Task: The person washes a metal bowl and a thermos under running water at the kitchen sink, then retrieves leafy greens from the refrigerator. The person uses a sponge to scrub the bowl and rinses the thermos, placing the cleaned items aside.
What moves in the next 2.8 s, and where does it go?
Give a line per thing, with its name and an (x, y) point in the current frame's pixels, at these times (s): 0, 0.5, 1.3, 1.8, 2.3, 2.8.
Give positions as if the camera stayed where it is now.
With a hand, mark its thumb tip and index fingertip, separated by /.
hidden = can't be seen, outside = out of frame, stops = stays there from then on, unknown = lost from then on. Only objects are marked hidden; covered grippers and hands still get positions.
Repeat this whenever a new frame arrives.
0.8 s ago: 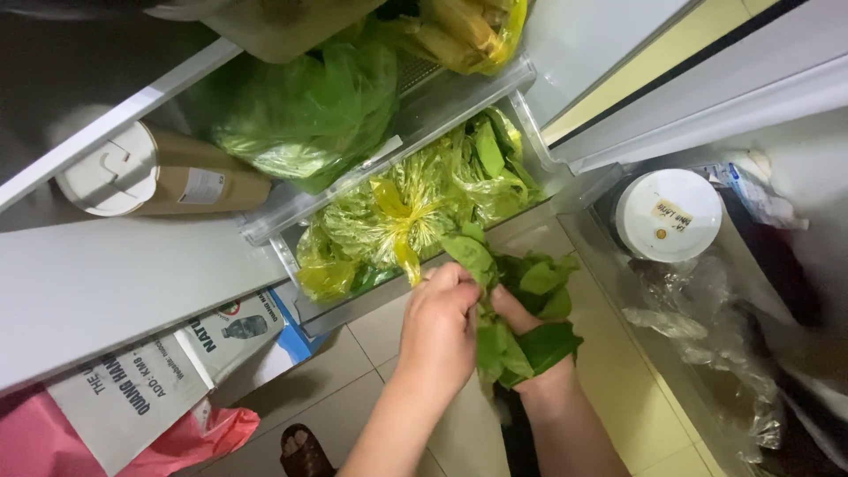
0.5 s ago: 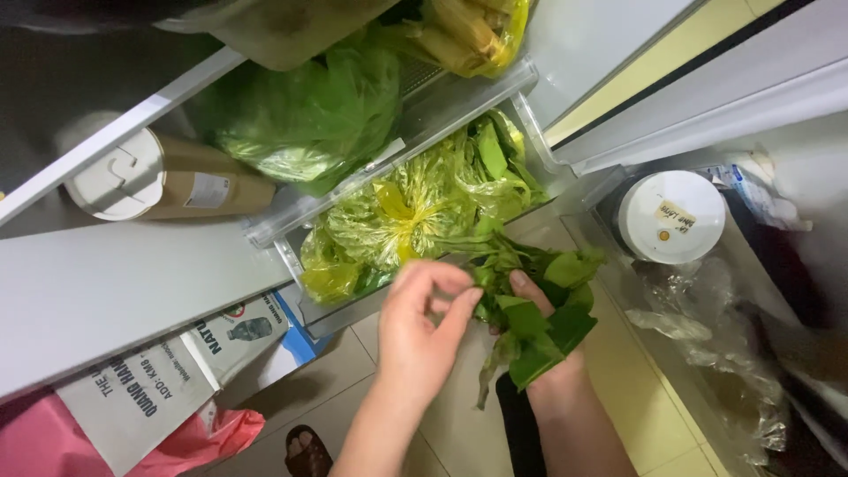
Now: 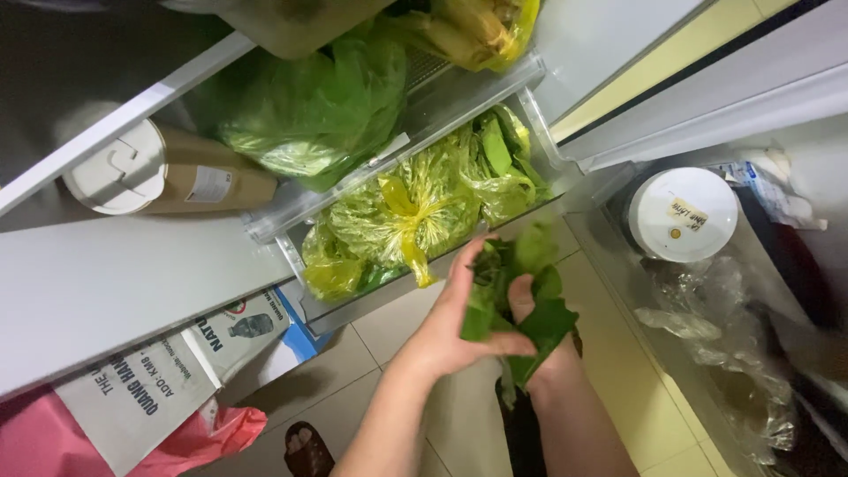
bunch of green leaves: (514, 298) (495, 285) (482, 268) (494, 284) (448, 246) (411, 231)
left hand: (537, 352)/(487, 240) (482, 263)/(452, 228) (380, 241)/(383, 234) (481, 292)/(470, 245) (408, 233)/(398, 238) (372, 238)/(397, 241)
right hand: (554, 311)/(534, 282) (524, 267)/(527, 253) (528, 234)/(538, 255) (494, 216)/(526, 245) (515, 249)/(519, 232) (521, 261)/(526, 243)

